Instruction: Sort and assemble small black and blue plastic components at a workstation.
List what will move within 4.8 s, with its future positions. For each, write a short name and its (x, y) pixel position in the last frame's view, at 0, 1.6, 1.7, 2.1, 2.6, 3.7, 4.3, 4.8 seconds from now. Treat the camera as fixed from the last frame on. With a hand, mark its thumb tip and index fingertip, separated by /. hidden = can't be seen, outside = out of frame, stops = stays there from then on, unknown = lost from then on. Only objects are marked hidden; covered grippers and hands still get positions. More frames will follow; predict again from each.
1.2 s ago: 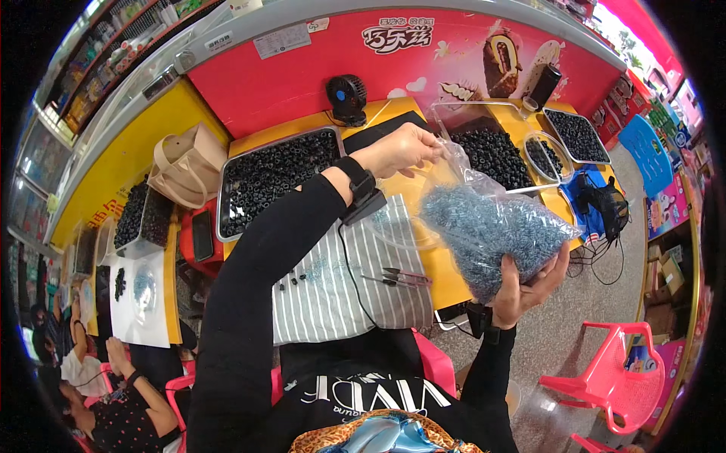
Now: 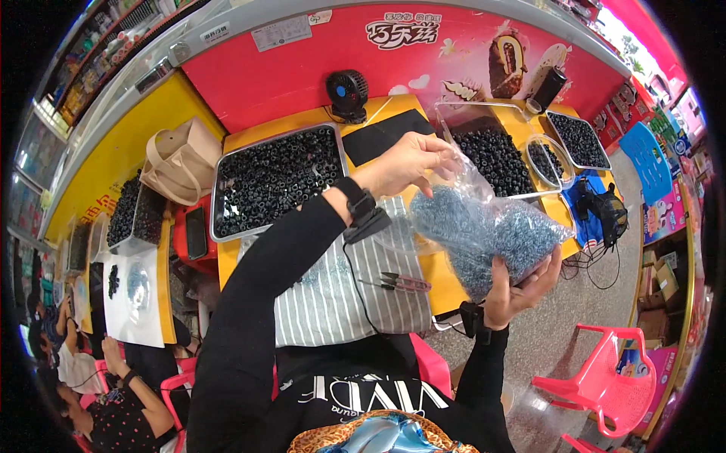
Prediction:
clear plastic bag of small blue components: (485, 230) (479, 233) (476, 216) (476, 215) (476, 215) (475, 213) (471, 211) (447, 225)
left hand: (451, 154)/(461, 159) (426, 137)/(434, 144) (422, 134)/(429, 141) (439, 133)/(450, 139) (434, 139)/(442, 142) (437, 119)/(444, 127) (440, 129)/(449, 136) (453, 149)/(459, 156)
right hand: (504, 258)/(558, 246) (504, 247)/(559, 237) (504, 244)/(559, 233) (503, 245)/(558, 234) (498, 247)/(553, 234) (510, 243)/(565, 234) (504, 242)/(549, 228) (474, 271)/(524, 245)

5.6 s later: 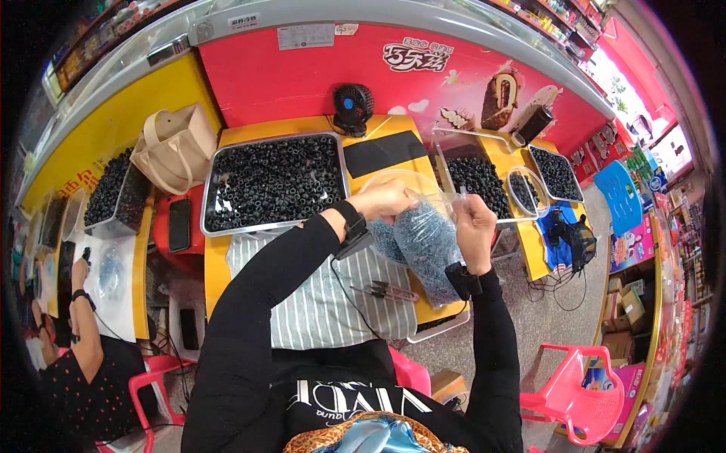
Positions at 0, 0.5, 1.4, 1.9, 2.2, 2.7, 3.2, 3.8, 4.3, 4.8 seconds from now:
clear plastic bag of small blue components: (429, 243) (430, 247) (430, 247) (432, 253) (438, 249) (439, 255) (440, 259) (440, 255) (451, 236) (447, 243)
left hand: (417, 204)/(411, 208) (425, 210)/(432, 193) (417, 220)/(432, 208) (406, 207)/(414, 203) (393, 210)/(402, 203) (388, 216)/(399, 208) (415, 235)/(416, 222) (412, 258)/(411, 250) (426, 231)/(447, 234) (427, 230)/(445, 231)
right hand: (456, 203)/(455, 207) (459, 211)/(456, 208) (473, 209)/(471, 205) (478, 218)/(476, 211) (484, 216)/(481, 210) (483, 220)/(481, 211) (487, 221)/(483, 213) (472, 241)/(474, 247) (479, 219)/(481, 224) (474, 207)/(485, 222)

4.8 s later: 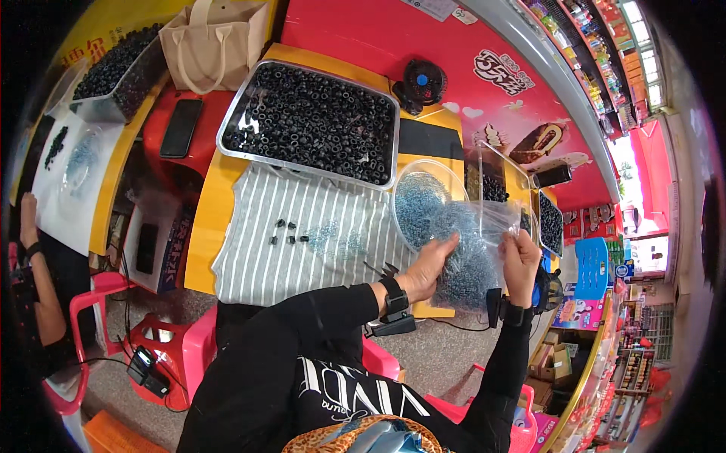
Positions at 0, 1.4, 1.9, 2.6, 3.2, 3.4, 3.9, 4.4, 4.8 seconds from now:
clear plastic bag of small blue components: (470, 254) (467, 252) (459, 259) (452, 260) (453, 252) (448, 254) stops
left hand: (457, 235)/(469, 241) (456, 229)/(470, 234) (455, 222)/(473, 230) (467, 248)/(475, 240) (458, 237)/(446, 218) (451, 243)/(455, 221) (448, 248)/(452, 233) (432, 251)/(455, 236) (427, 256)/(447, 234)
right hand: (506, 233)/(510, 250) (495, 234)/(509, 210) (480, 227)/(485, 214) (478, 230)/(474, 231) (499, 232)/(494, 234) (494, 228)/(488, 231) (495, 227)/(489, 226) (497, 231)/(493, 230) (497, 234)/(494, 233)

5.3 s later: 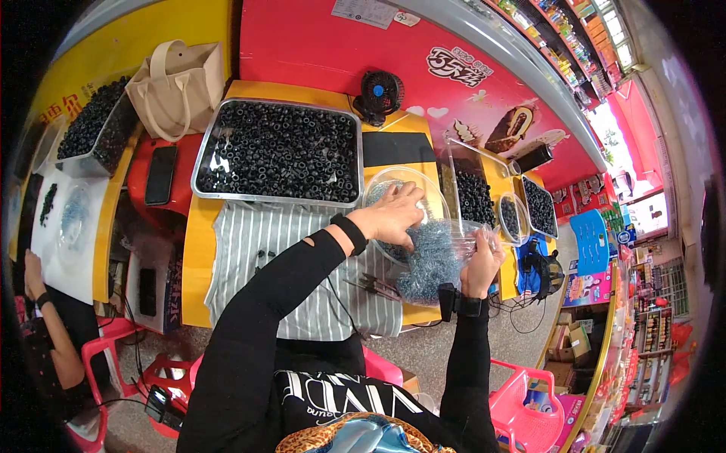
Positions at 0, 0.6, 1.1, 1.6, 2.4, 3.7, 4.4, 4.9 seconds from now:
left hand: (407, 253)/(416, 229) (403, 260)/(424, 239) (406, 254)/(411, 229) (402, 242)/(427, 234) (395, 229)/(413, 224) (400, 232)/(420, 225) (407, 240)/(424, 233) (407, 236)/(418, 228)
right hand: (479, 231)/(475, 230) (477, 233)/(475, 232) (478, 233)/(475, 235) (476, 234)/(474, 232) (480, 236)/(477, 236) (483, 239)/(478, 242) (477, 241)/(473, 240) (455, 231)/(451, 233)

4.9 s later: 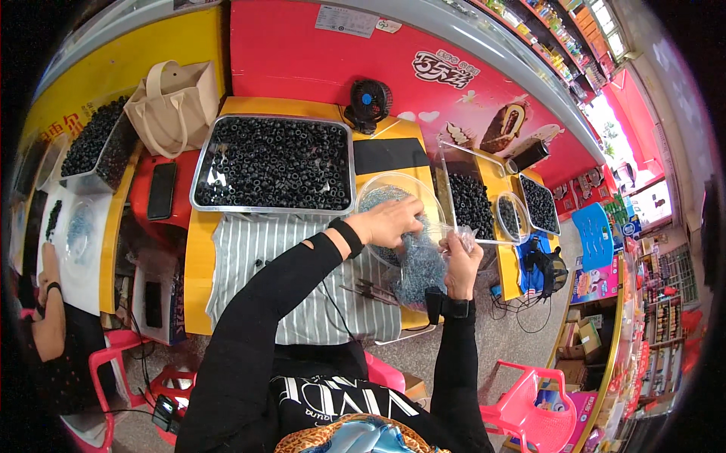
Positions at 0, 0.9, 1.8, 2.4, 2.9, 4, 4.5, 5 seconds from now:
clear plastic bag of small blue components: (421, 265) (422, 268) (421, 264) (455, 257) (452, 252) (450, 282) (451, 289) (443, 286)
left hand: (401, 241)/(412, 232) (401, 247)/(419, 238) (391, 254)/(393, 240) (432, 272)/(417, 237) (450, 255)/(461, 252) (455, 279)/(449, 237) (451, 264)/(451, 237) (437, 261)/(437, 249)
right hand: (449, 233)/(446, 236) (459, 234)/(456, 237) (445, 267)/(446, 259) (495, 262)/(488, 261) (486, 233)/(480, 246) (487, 295)/(475, 294) (476, 288)/(472, 279) (482, 284)/(475, 278)

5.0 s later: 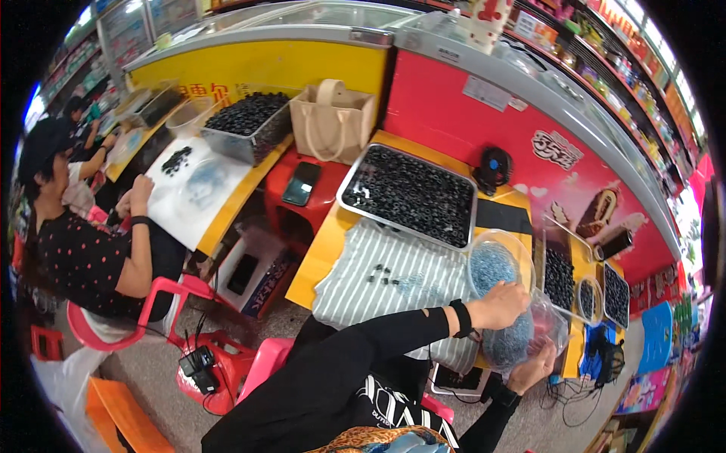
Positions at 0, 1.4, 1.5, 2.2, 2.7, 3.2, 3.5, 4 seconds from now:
clear plastic bag of small blue components: (520, 334) (286, 131) (254, 122) (178, 137) (161, 158) (157, 163) (130, 88) (130, 88)
left hand: (521, 311)/(523, 302) (256, 49)/(260, 52) (230, 50)/(235, 53) (145, 87)/(146, 93) (130, 110)/(131, 116) (125, 118)/(132, 118) (130, 114)/(131, 107) (355, 272)/(358, 267)
right hand: (550, 343)/(545, 337) (546, 307)/(533, 313) (540, 310)/(529, 315) (517, 321)/(510, 323) (511, 325)/(505, 324) (510, 329)/(503, 332) (499, 327)/(496, 327) (469, 333)/(466, 334)

